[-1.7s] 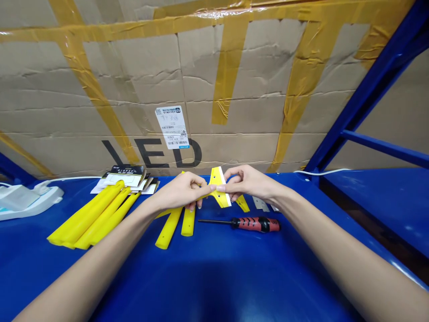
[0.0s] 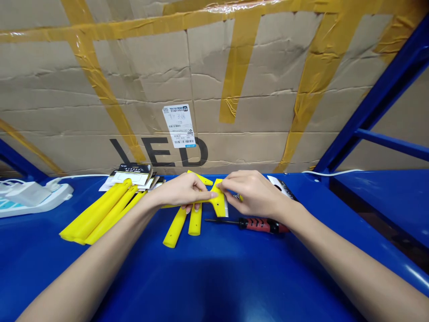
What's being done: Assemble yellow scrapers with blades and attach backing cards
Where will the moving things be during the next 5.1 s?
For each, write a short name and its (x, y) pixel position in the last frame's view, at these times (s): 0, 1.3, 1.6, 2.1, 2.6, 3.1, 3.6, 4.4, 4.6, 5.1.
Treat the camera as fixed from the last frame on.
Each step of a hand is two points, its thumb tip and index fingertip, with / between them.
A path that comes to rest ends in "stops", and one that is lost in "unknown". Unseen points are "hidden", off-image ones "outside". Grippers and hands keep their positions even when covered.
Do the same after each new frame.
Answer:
yellow scraper with blade: (202, 199) (199, 198) (196, 197) (197, 197) (209, 191) (211, 191) (209, 189) (193, 197) stops
left hand: (221, 197)/(201, 208) (221, 195)/(201, 207) (218, 193)/(197, 206) (219, 190)/(200, 204) (223, 196)/(226, 180) (212, 195)/(234, 195) (213, 194)/(226, 192) (216, 187)/(213, 176) stops
right hand: (227, 191)/(225, 196) (228, 195)/(230, 200) (225, 200)/(226, 207) (224, 181)/(234, 181) (225, 188)/(229, 188) (228, 187)/(231, 185) (235, 181)/(237, 186) (246, 198)/(237, 199) (248, 198)/(237, 200) (245, 197)/(232, 195)

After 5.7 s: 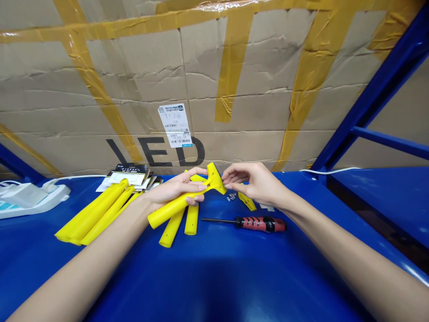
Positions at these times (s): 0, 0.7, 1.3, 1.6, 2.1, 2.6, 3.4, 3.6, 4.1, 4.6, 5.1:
small silver screw: (225, 185) (221, 187) (222, 182) (222, 180) (221, 180) (222, 182) (221, 186) (221, 187) (220, 189) (220, 189) (224, 194)
right hand: (227, 185)/(223, 182) (221, 190)/(222, 172) (224, 183)/(224, 183) (226, 181)/(222, 182) (225, 181)/(219, 182) (223, 183)/(223, 183) (222, 185)/(227, 176) (222, 187)/(225, 177) (244, 191)/(237, 191) (240, 189)/(234, 189) (224, 179)/(228, 176)

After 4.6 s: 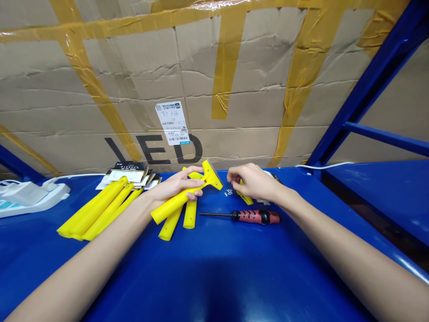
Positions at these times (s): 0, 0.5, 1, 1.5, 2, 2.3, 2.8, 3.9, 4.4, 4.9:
yellow scraper with blade: (188, 192) (191, 197) (193, 198) (195, 198) (195, 198) (195, 199) (195, 199) (196, 201) (192, 202) (182, 205)
red and black screwdriver: (245, 216) (245, 216) (245, 216) (245, 216) (245, 216) (245, 216) (245, 216) (245, 216) (245, 216) (260, 211)
small silver screw: (217, 184) (221, 189) (227, 191) (228, 191) (229, 192) (229, 192) (229, 192) (228, 191) (224, 189) (210, 187)
small silver screw: hidden (220, 172) (217, 174) (218, 174) (218, 176) (218, 175) (219, 177) (220, 178) (213, 177) (199, 176)
left hand: (207, 184)/(205, 171) (210, 187)/(210, 175) (212, 190)/(213, 177) (213, 191)/(215, 178) (213, 191)/(215, 179) (213, 191)/(214, 179) (212, 193)/(216, 180) (215, 193)/(217, 180) (208, 191)/(208, 178) (199, 191)/(194, 179)
right hand: (237, 184)/(230, 185) (220, 174)/(224, 171) (216, 177)/(217, 172) (217, 177)/(217, 171) (216, 179)/(219, 172) (218, 177)/(219, 172) (218, 181)/(217, 172) (220, 184)/(218, 176) (229, 172)/(234, 170) (264, 219)/(254, 209)

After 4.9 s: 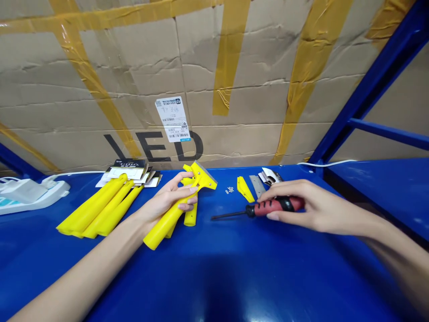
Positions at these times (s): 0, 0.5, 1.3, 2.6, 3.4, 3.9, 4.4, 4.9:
yellow scraper with blade: (183, 202) (185, 209) (186, 216) (188, 218) (187, 219) (188, 220) (185, 218) (189, 222)
red and black screwdriver: (263, 208) (272, 192) (260, 192) (261, 190) (256, 188) (259, 187) (254, 181) (257, 182)
left hand: (200, 189)/(195, 176) (205, 193)/(199, 180) (208, 193)/(197, 181) (212, 193)/(197, 181) (210, 193)/(196, 183) (212, 197)/(198, 185) (206, 192)/(192, 180) (210, 195)/(197, 185)
right hand: (267, 216)/(256, 206) (275, 196)/(268, 185) (273, 190)/(270, 176) (280, 179)/(276, 177) (277, 185)/(276, 175) (282, 178)/(281, 178) (271, 172)/(271, 169) (278, 178)/(276, 170)

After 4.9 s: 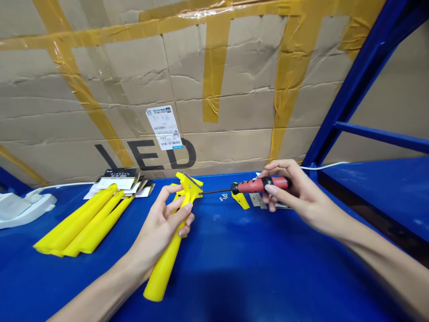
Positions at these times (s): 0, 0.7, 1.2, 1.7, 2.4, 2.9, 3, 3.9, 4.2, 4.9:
red and black screwdriver: (246, 187) (243, 189) (243, 191) (242, 188) (243, 189) (246, 193) (244, 192) (254, 191) (254, 193) (244, 192)
right hand: (266, 182)/(266, 174) (264, 183)/(263, 179) (261, 183)/(261, 180) (259, 187)/(261, 180) (261, 187)/(258, 178) (262, 183)/(256, 180) (259, 190)/(255, 180) (261, 188)/(262, 186) (262, 191)/(263, 187) (260, 198)/(259, 181)

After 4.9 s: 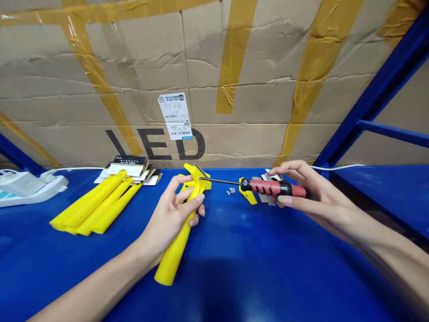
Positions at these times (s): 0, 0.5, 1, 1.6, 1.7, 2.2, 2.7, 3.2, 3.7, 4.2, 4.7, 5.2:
right hand: (277, 193)/(275, 176) (279, 180)/(279, 173) (288, 169)/(290, 176) (281, 177)/(282, 172) (286, 170)/(284, 175) (281, 181)/(279, 167) (286, 175)/(287, 165) (290, 171)/(284, 171) (282, 179)/(279, 163) (287, 177)/(286, 168) (292, 171)/(289, 166) (284, 182)/(286, 163)

